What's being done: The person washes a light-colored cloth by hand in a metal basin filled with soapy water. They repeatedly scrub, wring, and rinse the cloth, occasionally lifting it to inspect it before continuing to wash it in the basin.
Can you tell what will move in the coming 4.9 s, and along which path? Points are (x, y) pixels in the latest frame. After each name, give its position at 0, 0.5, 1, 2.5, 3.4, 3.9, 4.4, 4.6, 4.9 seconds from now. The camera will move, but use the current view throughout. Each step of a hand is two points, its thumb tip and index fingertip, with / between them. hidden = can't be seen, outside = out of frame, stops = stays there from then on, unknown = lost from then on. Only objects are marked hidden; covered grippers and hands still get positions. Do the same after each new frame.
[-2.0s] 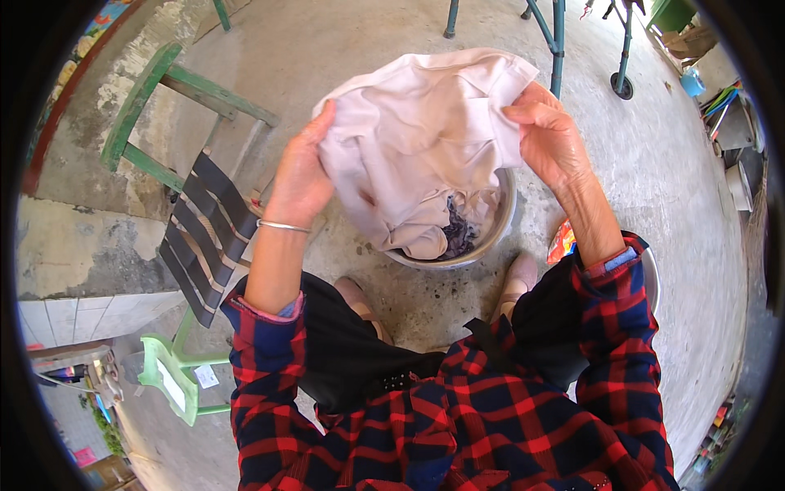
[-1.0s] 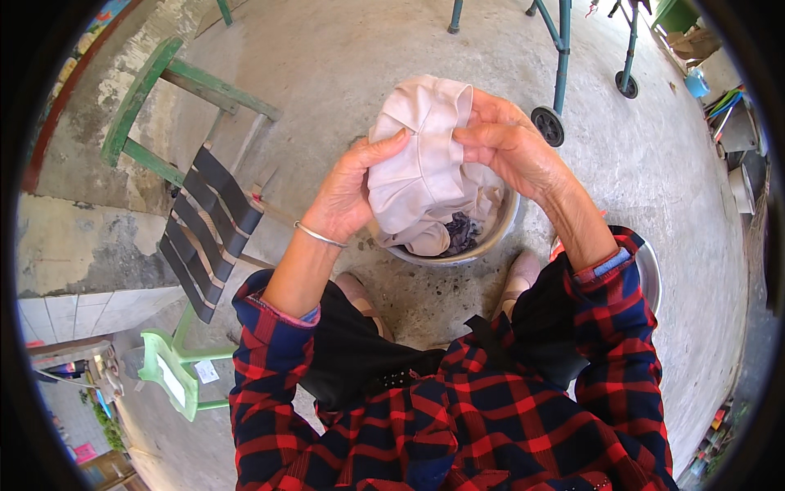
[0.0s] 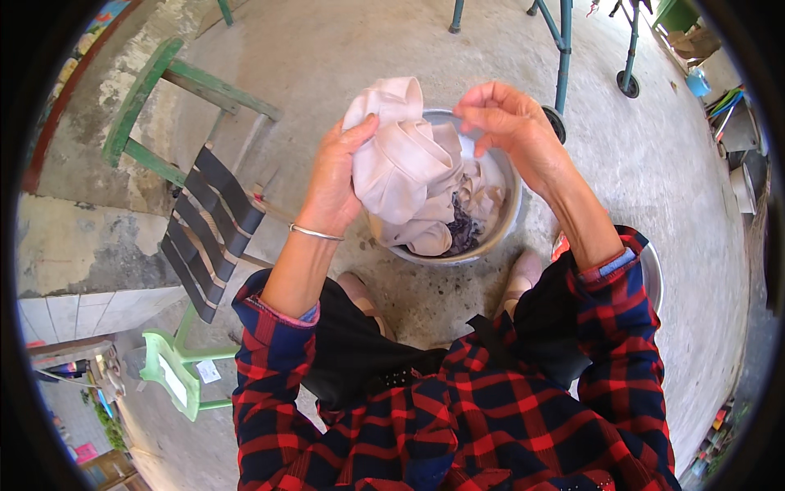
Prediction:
pale pink cloth garment: (405, 160) (426, 167) (445, 174) (438, 189) (448, 190) (453, 181) (452, 172) (445, 169) (442, 166)
left hand: (378, 114)/(393, 104) (398, 139)/(408, 133) (399, 135)/(417, 117) (427, 143)/(443, 133) (407, 147)/(411, 138) (424, 150)/(423, 145) (438, 141)/(444, 139) (433, 138)/(445, 131) (419, 141)/(437, 125)
right hand: (469, 120)/(457, 105) (460, 130)/(455, 123) (474, 116)/(468, 108) (457, 140)/(462, 136) (598, 235)/(599, 233) (575, 235)/(575, 241) (573, 235)/(576, 238) (581, 241)/(582, 242) (597, 140)/(594, 146)

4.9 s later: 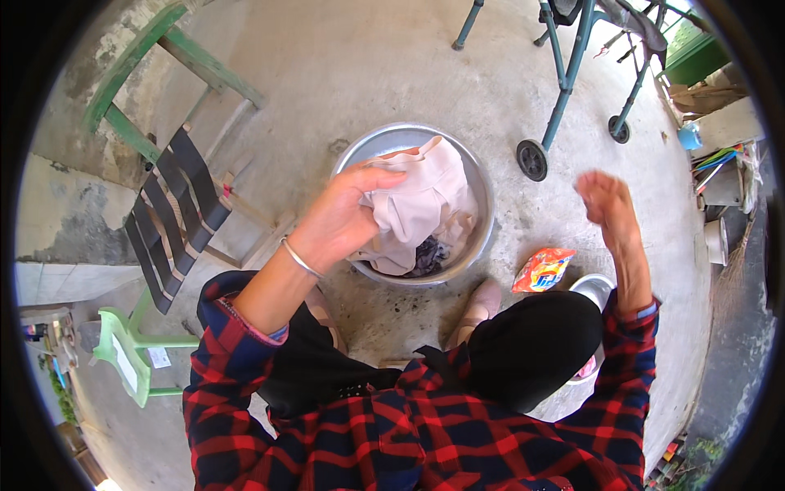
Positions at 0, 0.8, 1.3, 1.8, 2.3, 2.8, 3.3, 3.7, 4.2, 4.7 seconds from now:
pale pink cloth garment: (417, 199) (402, 212) (393, 216) (401, 197) (390, 260) (382, 267) (383, 266) (404, 224) stops
left hand: (397, 171)/(419, 154) (390, 196)/(418, 164) (385, 171)/(395, 163) (365, 116)/(393, 128) (391, 131)/(399, 160) (379, 135)/(384, 166) (387, 138)/(392, 164) (397, 130)/(403, 157) (385, 139)/(388, 169) (396, 137)/(402, 159)
right hand: (579, 188)/(575, 193) (423, 166)/(443, 166) (429, 170)/(436, 163) (437, 139)/(428, 139) (379, 180)/(405, 183) (382, 177)/(399, 184) (375, 174)/(399, 185) (394, 168)/(405, 162) (379, 172)/(399, 173) (379, 170)/(404, 172)

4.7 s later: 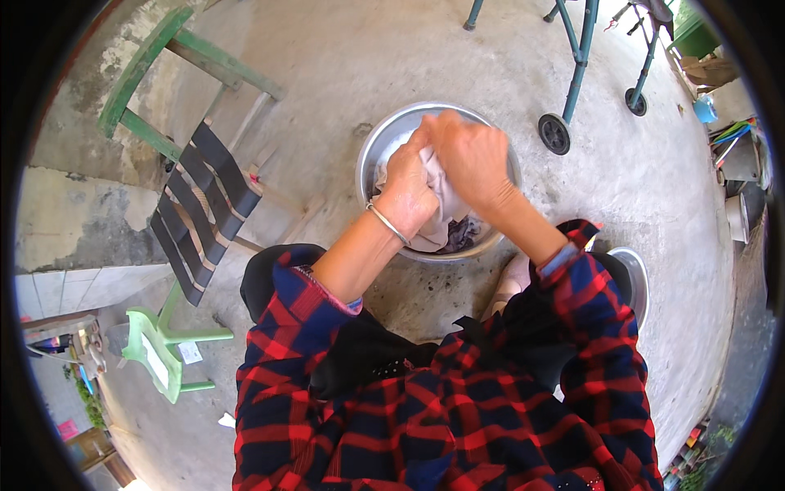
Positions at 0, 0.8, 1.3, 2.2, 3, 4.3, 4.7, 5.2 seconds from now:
pale pink cloth garment: (439, 199) (440, 185) (420, 172) (442, 154) (439, 213) (436, 203) (432, 190) (424, 175)
left hand: (422, 111)/(431, 132) (422, 107)/(444, 121) (366, 90)/(379, 129) (383, 106)/(420, 115) (415, 125)/(432, 138) (408, 119)/(426, 133) (409, 105)/(421, 136) (360, 95)/(365, 129)
right hand: (410, 143)/(434, 143) (427, 115)/(448, 125) (441, 122)/(429, 137) (493, 82)/(484, 89) (409, 147)/(426, 130) (413, 145)/(427, 131) (448, 99)/(448, 114) (457, 130)/(445, 127)

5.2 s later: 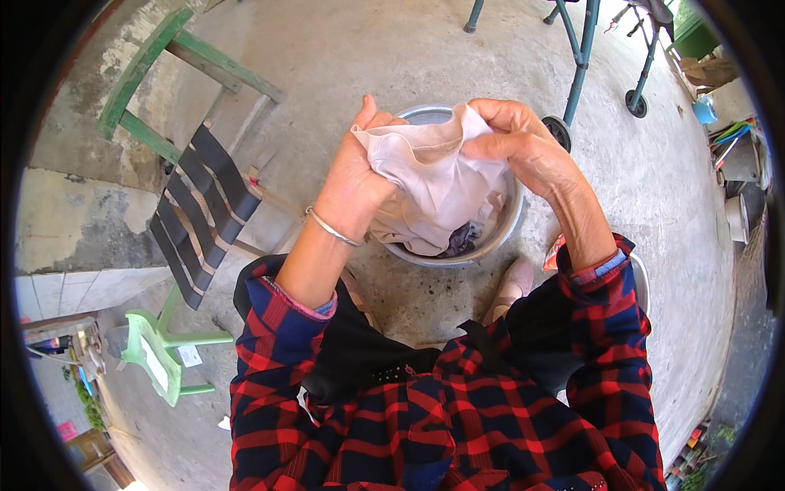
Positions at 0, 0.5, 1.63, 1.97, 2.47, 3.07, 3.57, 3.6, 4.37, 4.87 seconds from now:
pale pink cloth garment: (432, 178) (452, 169) (425, 193) (479, 155) (464, 142) (432, 151) (439, 235) (433, 237) (448, 168) (457, 151)
left hand: (368, 96)/(373, 130) (436, 119)/(460, 128) (390, 78)/(433, 92) (471, 164)/(470, 126) (394, 97)/(426, 97) (369, 96)/(396, 94) (431, 119)/(459, 133) (427, 118)/(455, 135) (411, 104)/(445, 118) (453, 117)/(460, 104)
right hand: (466, 134)/(454, 130) (483, 104)/(476, 99) (414, 125)/(439, 101) (522, 66)/(500, 46) (573, 87)/(560, 84) (481, 111)/(469, 112) (421, 134)/(440, 125) (414, 149)/(433, 138) (496, 85)/(482, 108) (491, 116)/(464, 95)

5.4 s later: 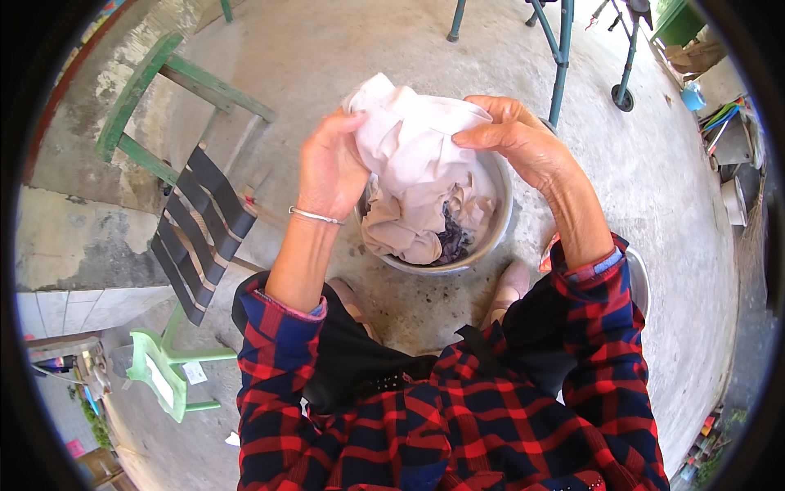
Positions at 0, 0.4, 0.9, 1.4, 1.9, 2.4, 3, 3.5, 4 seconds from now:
pale pink cloth garment: (415, 153) (421, 154) (429, 159) (424, 164) (421, 170) (424, 174) (419, 249) (460, 197) (418, 250)
left hand: (359, 110)/(386, 93) (384, 124)/(386, 102) (401, 129)/(410, 112) (367, 131)/(368, 125) (373, 114)/(387, 110) (382, 135)/(397, 118) (404, 141)/(416, 164) (399, 136)/(411, 149) (397, 135)/(409, 150)
right hand: (457, 140)/(444, 127) (468, 123)/(458, 109) (482, 121)/(469, 117) (479, 104)/(467, 100) (459, 133)/(454, 123) (467, 130)/(467, 124) (384, 169)/(405, 168) (375, 190)/(393, 181) (388, 171)/(407, 170)

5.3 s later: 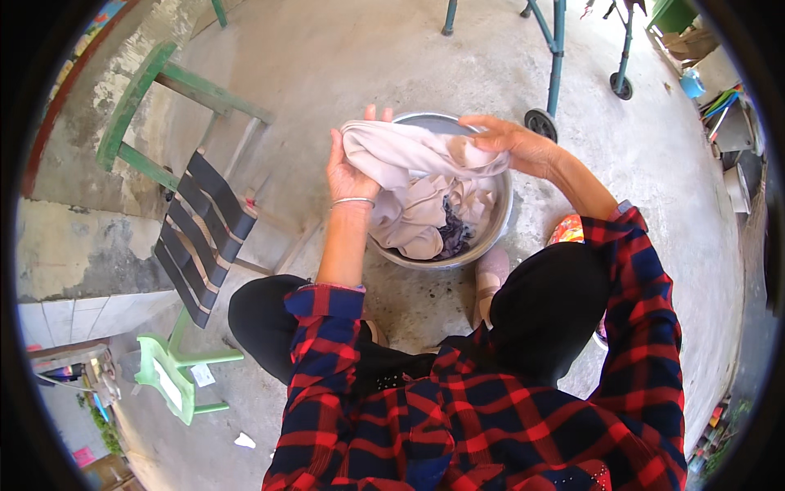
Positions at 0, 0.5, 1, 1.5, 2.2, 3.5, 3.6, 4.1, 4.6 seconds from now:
pale pink cloth garment: (415, 172) (416, 199) (413, 210) (423, 207) (424, 213) (420, 195) (416, 201) (432, 171) (423, 167)
left hand: (333, 128)/(362, 116) (415, 164)/(435, 163) (411, 177)/(399, 177) (395, 151)/(406, 156) (406, 158)/(417, 160) (384, 151)/(403, 153) (377, 159)/(389, 161) (386, 151)/(407, 156) (402, 78)/(423, 81)
right hand: (476, 135)/(462, 128) (404, 162)/(418, 164) (439, 181)/(442, 176) (429, 165)/(425, 156) (401, 171)/(410, 168) (434, 154)/(436, 146) (426, 175)/(420, 161) (379, 185)/(388, 185) (415, 78)/(427, 91)

